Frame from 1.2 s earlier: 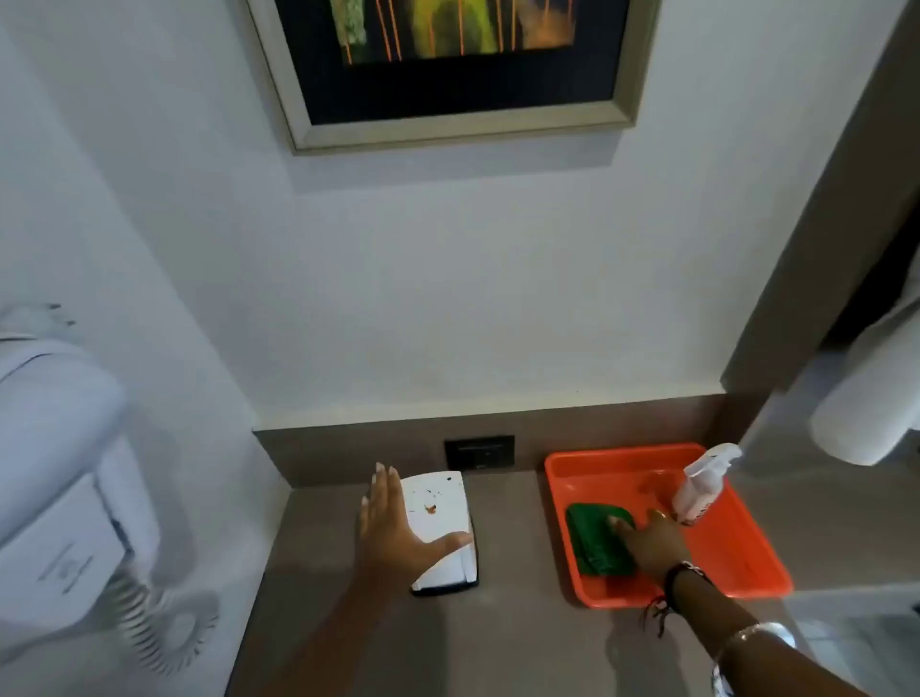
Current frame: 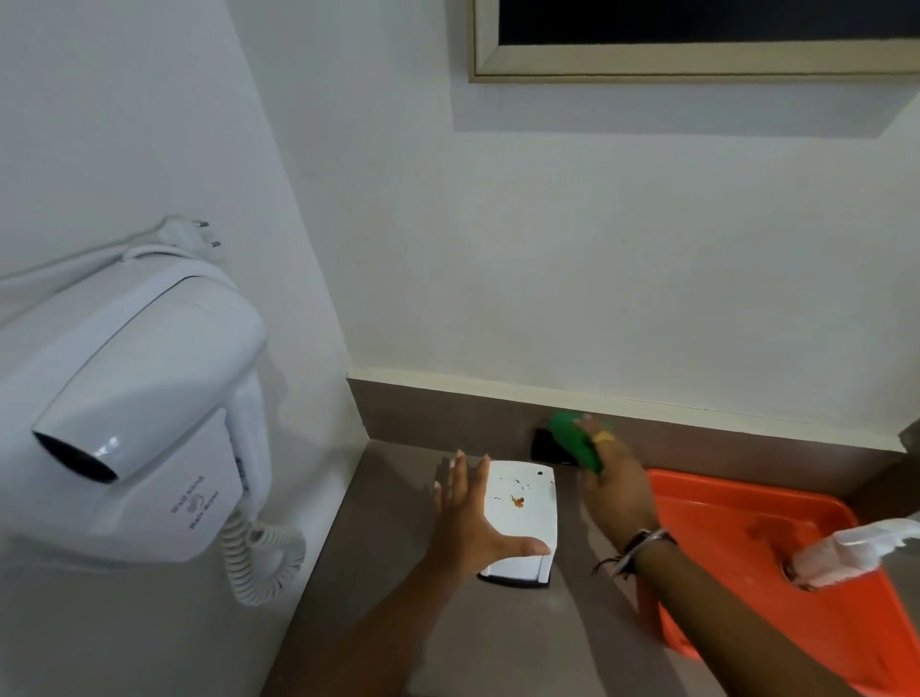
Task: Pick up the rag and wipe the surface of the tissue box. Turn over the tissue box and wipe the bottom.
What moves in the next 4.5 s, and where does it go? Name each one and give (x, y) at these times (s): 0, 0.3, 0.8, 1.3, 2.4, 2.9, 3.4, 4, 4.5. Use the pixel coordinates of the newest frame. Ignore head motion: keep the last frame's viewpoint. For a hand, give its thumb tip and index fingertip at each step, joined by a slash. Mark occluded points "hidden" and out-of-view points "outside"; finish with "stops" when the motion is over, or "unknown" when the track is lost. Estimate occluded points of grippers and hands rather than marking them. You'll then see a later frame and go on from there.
green rag: (574, 440) (515, 470) (536, 479) (556, 487) (567, 527) (565, 514) (594, 593) (632, 651) (596, 640)
white tissue box: (517, 522) (519, 532) (515, 527) (516, 522) (535, 518) (536, 516) (529, 522) (530, 517) (516, 516)
left hand: (547, 544)/(484, 453) (540, 540)/(481, 451) (541, 537)/(484, 451) (544, 546)/(483, 454) (562, 512)/(542, 458) (563, 505)/(541, 462) (560, 498)/(533, 448) (573, 478)/(500, 463) (549, 477)/(521, 435)
right hand: (594, 470)/(576, 427) (500, 515)/(490, 470) (523, 522)/(510, 482) (550, 460)/(539, 470) (584, 511)/(575, 497) (581, 498)/(567, 485) (608, 603)/(598, 592) (655, 630)/(612, 609) (638, 609)/(582, 596)

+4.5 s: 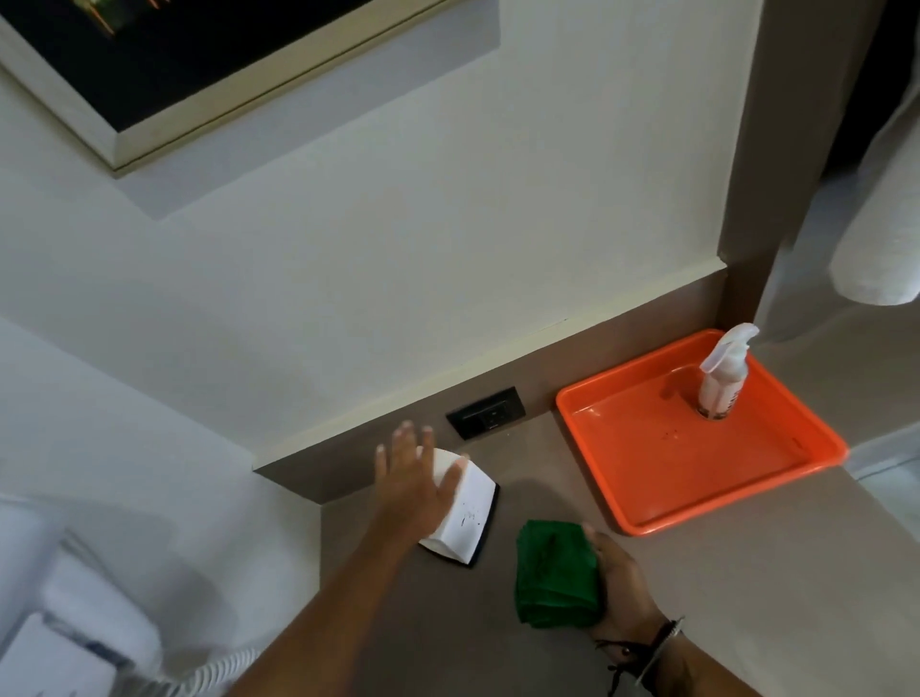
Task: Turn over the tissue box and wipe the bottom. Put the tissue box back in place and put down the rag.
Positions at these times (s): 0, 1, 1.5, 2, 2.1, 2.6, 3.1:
green rag: (558, 573) (479, 505) (485, 489) (512, 541) (543, 541) (643, 428) (632, 458)
white tissue box: (453, 506) (430, 498) (436, 497) (441, 501) (442, 502) (446, 504) (448, 511)
left hand: (461, 457)/(428, 431) (451, 488)/(457, 447) (451, 458)/(456, 436) (455, 461)/(446, 435) (461, 460)/(423, 437) (475, 493)/(430, 460) (422, 517)/(464, 494)
right hand: (578, 526)/(535, 541) (477, 502)/(490, 482) (479, 475)/(491, 459) (530, 535)/(517, 527) (566, 527)/(538, 517) (646, 424)/(640, 415) (641, 449)/(637, 447)

